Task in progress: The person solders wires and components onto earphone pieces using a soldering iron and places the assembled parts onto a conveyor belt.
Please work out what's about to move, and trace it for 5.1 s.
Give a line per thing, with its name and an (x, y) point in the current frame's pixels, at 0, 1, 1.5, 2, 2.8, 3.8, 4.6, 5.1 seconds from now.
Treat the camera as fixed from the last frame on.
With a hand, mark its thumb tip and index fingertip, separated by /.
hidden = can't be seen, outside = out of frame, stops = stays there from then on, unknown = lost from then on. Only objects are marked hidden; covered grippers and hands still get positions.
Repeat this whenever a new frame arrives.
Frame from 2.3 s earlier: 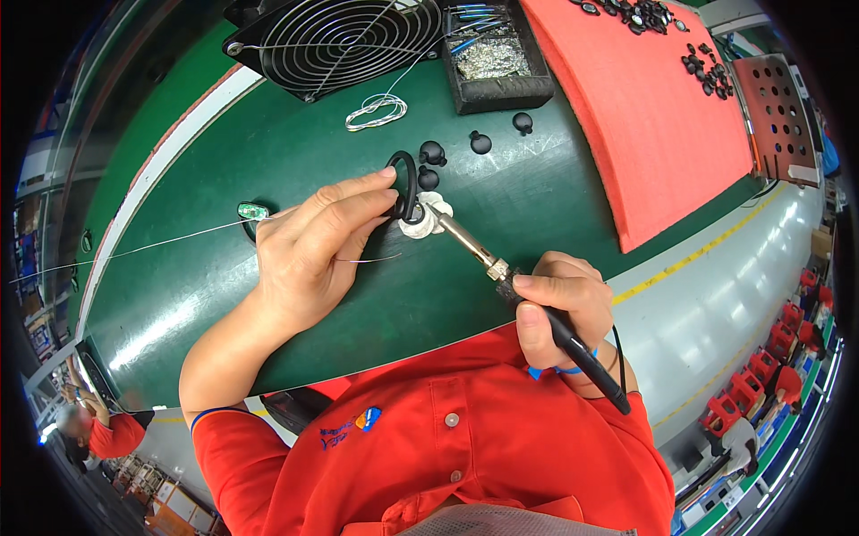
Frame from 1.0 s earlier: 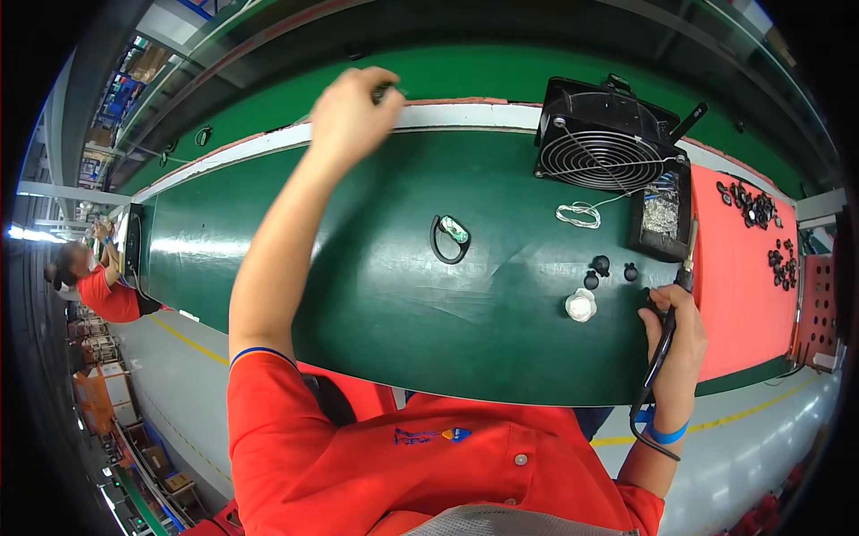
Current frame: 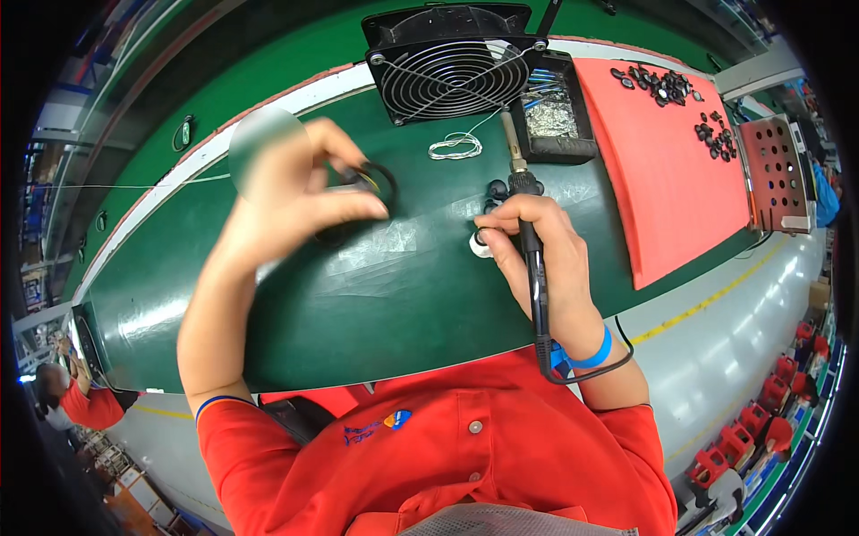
soldering iron: (525, 194) (533, 211) (570, 261) (546, 309) (546, 306) (547, 313) (544, 315) (610, 234)
thin solder wire strand: (148, 185) (256, 213) (251, 218) (259, 215) (264, 213) (269, 219) (270, 219) (260, 221)
black ear-hook earphone: (369, 182) (466, 260) (460, 230) (460, 232) (466, 232) (463, 238) (460, 239) (456, 241)
left hand: (374, 210)/(352, 171) (457, 279)/(463, 251) (454, 253)/(453, 220) (459, 255)/(446, 225) (464, 257)/(451, 227) (457, 259)/(450, 231) (452, 261)/(447, 231) (444, 264)/(442, 236)
right hand: (494, 230)/(502, 214) (490, 265)/(509, 234) (544, 292)/(551, 269) (539, 324)/(552, 303) (537, 320)/(548, 299) (544, 327)/(559, 307) (540, 327)/(554, 308) (585, 247)/(607, 234)

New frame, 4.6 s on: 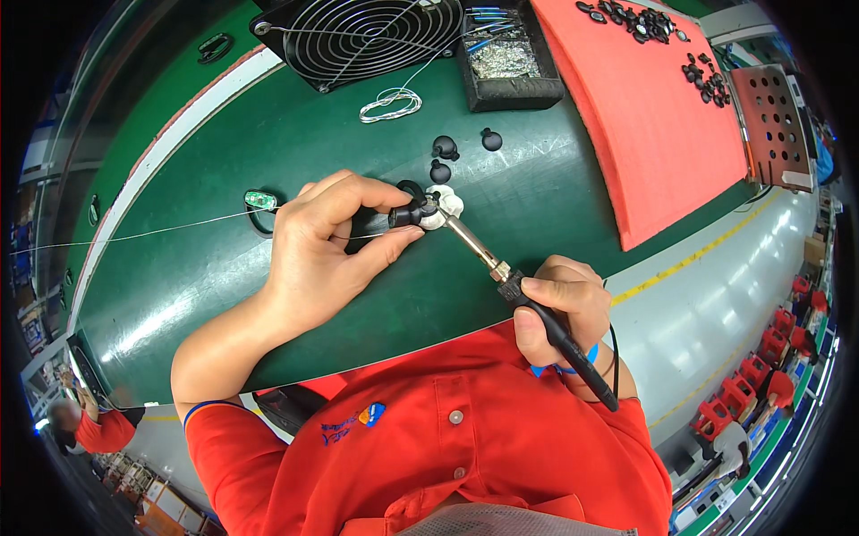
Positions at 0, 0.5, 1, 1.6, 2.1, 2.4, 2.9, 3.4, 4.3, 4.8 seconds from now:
soldering iron: (515, 291) (590, 192) (582, 182) (586, 201) (543, 131) (537, 135) (555, 140) (472, 154) (534, 176) (537, 262)
thin solder wire strand: (201, 222) (193, 226) (191, 217) (177, 222) (105, 219) (88, 218) (70, 237) (146, 225) (181, 225) (191, 222)
black ear-hook earphone: (404, 212) (402, 214) (407, 212) (373, 213) (128, 158) (128, 163) (128, 171) stops
black ear-hook earphone: (215, 48) (215, 48) (215, 48) (215, 48) (215, 48) (148, 107) (206, 141) (355, 179) (398, 200) (390, 203)
round black earphone speaker cap: (427, 206) (424, 207) (426, 205) (398, 208) hidden hidden hidden hidden hidden hidden
round black earphone speaker cap: (491, 139) (491, 139) (491, 139) (491, 139) (491, 139) (492, 144) (503, 179) (426, 199) stops
left hand: (406, 235)/(395, 203) (398, 239)/(391, 209) (406, 238)/(422, 187) (370, 228)/(384, 190) (142, 147)/(126, 134) (165, 93)/(155, 81) (235, 117)/(244, 112) (347, 179)/(346, 156) (397, 225)/(390, 187) (388, 230)/(385, 192)
right hand: (512, 305)/(526, 283) (561, 207)/(586, 192) (587, 217)/(571, 205) (591, 240)/(587, 230) (510, 149)/(517, 127) (510, 152)/(509, 134) (508, 183)/(526, 165) (445, 202)/(455, 188) (483, 216)/(489, 210) (522, 288)/(546, 249)

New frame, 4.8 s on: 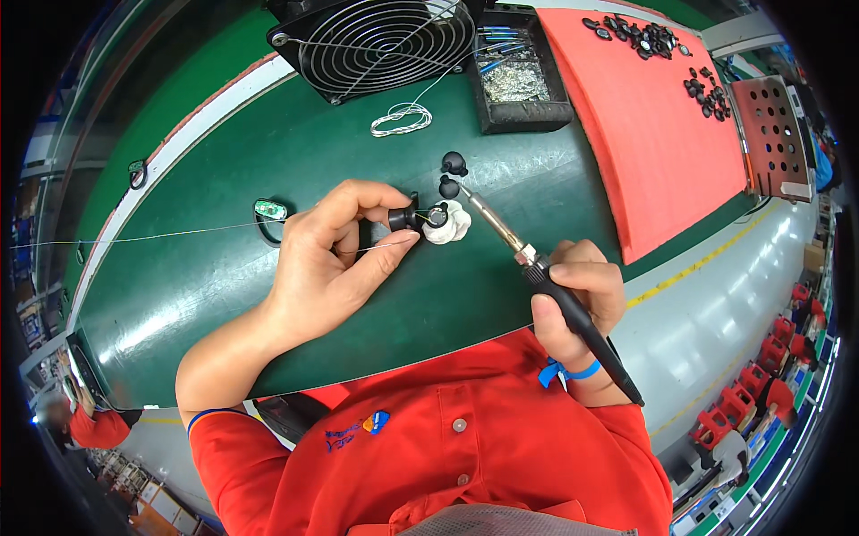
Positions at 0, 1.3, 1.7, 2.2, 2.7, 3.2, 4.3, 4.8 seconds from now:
soldering iron: (541, 277) (521, 293) (517, 291) (516, 290) (513, 284) (562, 269) (549, 266) (537, 268)
thin solder wire strand: (201, 230) (210, 238) (208, 234) (208, 231) (207, 220) (75, 257) (91, 196) (86, 216)
black ear-hook earphone: (401, 218) (313, 172) stops
black ear-hook earphone: hidden (185, 63) (185, 63) (185, 63) (185, 63) (185, 63) (185, 63) (149, 88)
left hand: (397, 244)/(395, 206) (391, 226)/(384, 224) (392, 231)/(392, 221) (396, 228)/(393, 220) (382, 211)/(374, 208) (255, 113)/(247, 107) (148, 102)/(144, 88) (156, 89)/(148, 92)
right hand: (527, 302)/(550, 265) (510, 311)/(523, 290) (505, 310)/(518, 288) (505, 308)/(515, 288) (504, 305)/(516, 286) (542, 298)/(572, 267) (543, 289)/(551, 272) (523, 292)/(535, 271)

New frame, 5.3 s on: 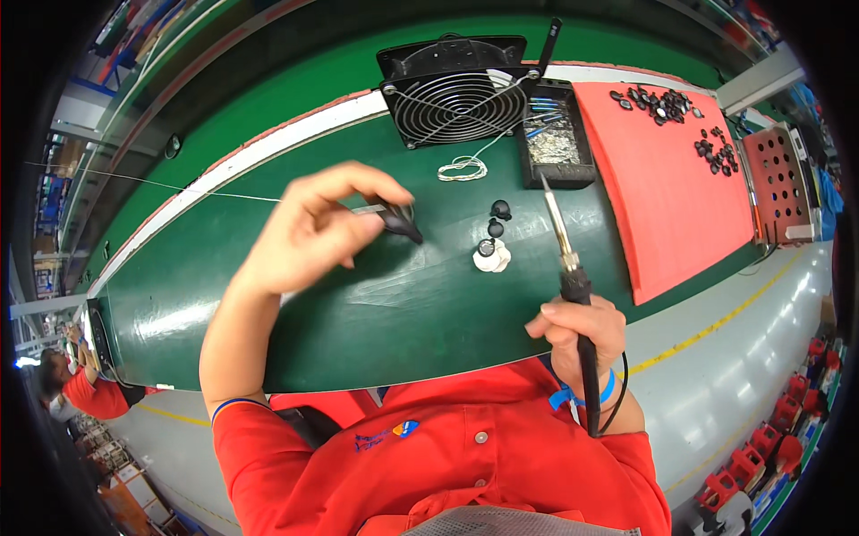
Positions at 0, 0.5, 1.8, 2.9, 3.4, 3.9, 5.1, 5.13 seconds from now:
soldering iron: (576, 285) (537, 216) (560, 231) (541, 315) (538, 313) (538, 313) (542, 322) (541, 321)
thin solder wire strand: (208, 192) (251, 204) (276, 225) (297, 221) stops
black ear-hook earphone: (396, 221) (462, 247) (458, 245) (464, 235) (465, 234) (466, 234) (486, 233) (485, 232)
left hand: (374, 215)/(390, 199) (444, 268)/(449, 225) (449, 271)/(446, 243) (455, 258)/(459, 225) unknown
right hand: (546, 337)/(544, 307) (478, 272)/(512, 241) (514, 268)/(536, 258) (532, 332)/(546, 311) (531, 331)/(545, 310) (530, 331)/(544, 310) (533, 342)/(548, 319) (533, 342)/(548, 319)

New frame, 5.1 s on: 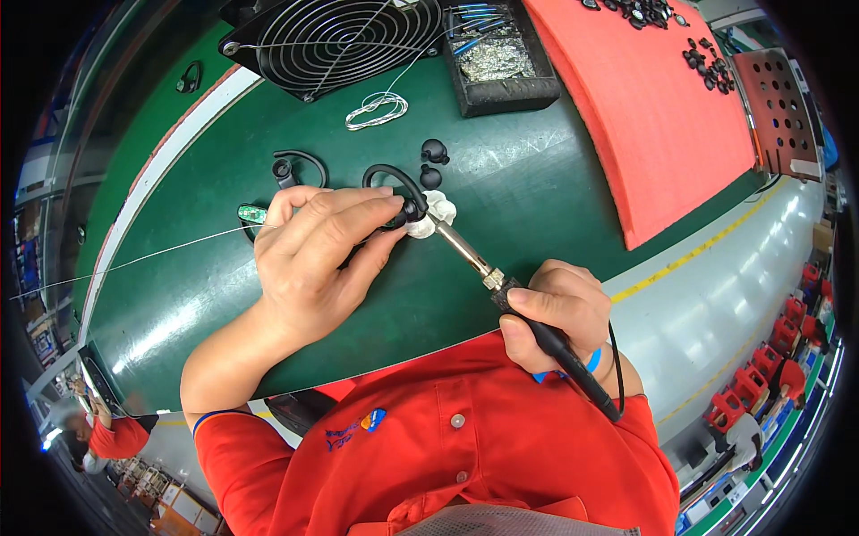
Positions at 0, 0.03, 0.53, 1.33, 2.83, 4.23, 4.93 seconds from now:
soldering iron: (507, 293) (507, 292) (506, 289) (459, 179) (511, 156) (454, 212) (535, 264)
thin solder wire strand: (188, 243) (188, 241) (186, 240) (164, 229) (149, 231) (119, 266) (174, 241)
black ear-hook earphone: (397, 198) (397, 197) (396, 194) (359, 242) (111, 141) stops
black ear-hook earphone: (189, 78) (189, 78) (189, 78) (189, 78) (316, 192) (381, 257) (386, 212)
round black earphone speaker cap: (429, 177) (429, 177) (429, 177) hidden (463, 208) (415, 219) (414, 212)
left hand: (390, 227)/(391, 203) (390, 226)/(391, 203) (389, 225)/(391, 204) (383, 238)/(399, 198) (339, 206)/(331, 159) (389, 264)/(388, 230) (379, 233)/(377, 196)
right hand: (499, 318)/(515, 291) (499, 318)/(515, 291) (496, 312)/(513, 288) (475, 229)/(446, 210) (467, 213)/(483, 190) (431, 261)/(413, 250) (509, 349)/(523, 270)

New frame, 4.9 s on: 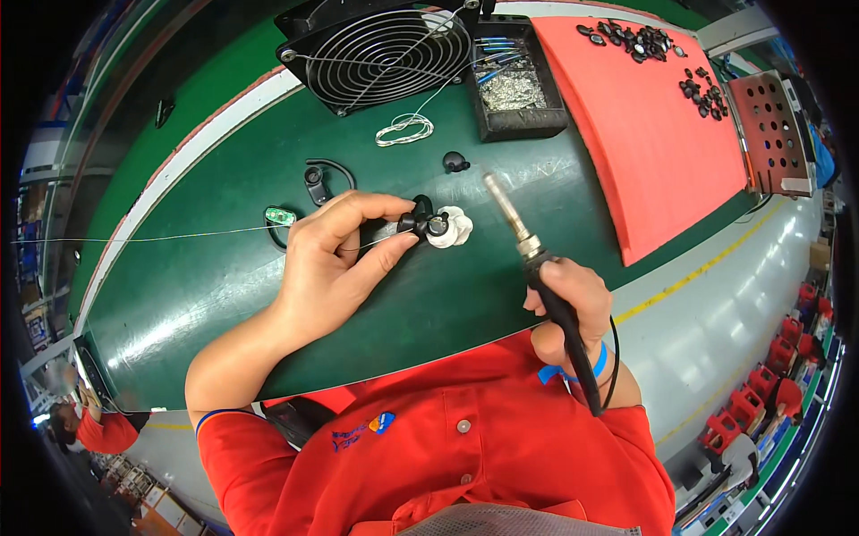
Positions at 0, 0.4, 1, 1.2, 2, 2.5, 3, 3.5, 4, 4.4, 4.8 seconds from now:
soldering iron: (541, 271) (522, 295) (511, 296) (510, 295) (519, 293) (522, 298) (514, 301) (513, 300) (524, 299) (524, 222) (476, 173)
thin solder wire strand: (201, 233) (207, 230) (210, 228) (211, 227) (211, 227) (214, 225) (214, 227) (210, 226) (216, 227) (180, 239) (167, 243)
black ear-hook earphone: (412, 220) (407, 217) (408, 219) (408, 218) (406, 218) (412, 221) (412, 223) (413, 220) (418, 223) (396, 231) (316, 262)
round black earphone speaker cap: (455, 162) (455, 162) (455, 162) (455, 162) (455, 162) (455, 162) (455, 162) (455, 162) (455, 162) (455, 162) (477, 173)
left hand: (398, 243)/(398, 209) (393, 242)/(393, 209) (396, 244)/(395, 210) (401, 242)/(398, 207) (396, 244)/(395, 209) (396, 244)/(399, 212) (400, 245)/(402, 213) (396, 246)/(400, 214) (397, 247)/(401, 216) (401, 253)/(413, 205) (361, 245)/(365, 210)
right hand: (518, 346)/(530, 276) (516, 314)/(533, 288) (507, 312)/(519, 290) (506, 311)/(517, 289) (512, 310)/(526, 289) (520, 314)/(532, 292) (512, 315)/(522, 296) (512, 315)/(520, 295) (519, 316)/(530, 292) (506, 260)/(492, 241) (493, 206)/(474, 204)

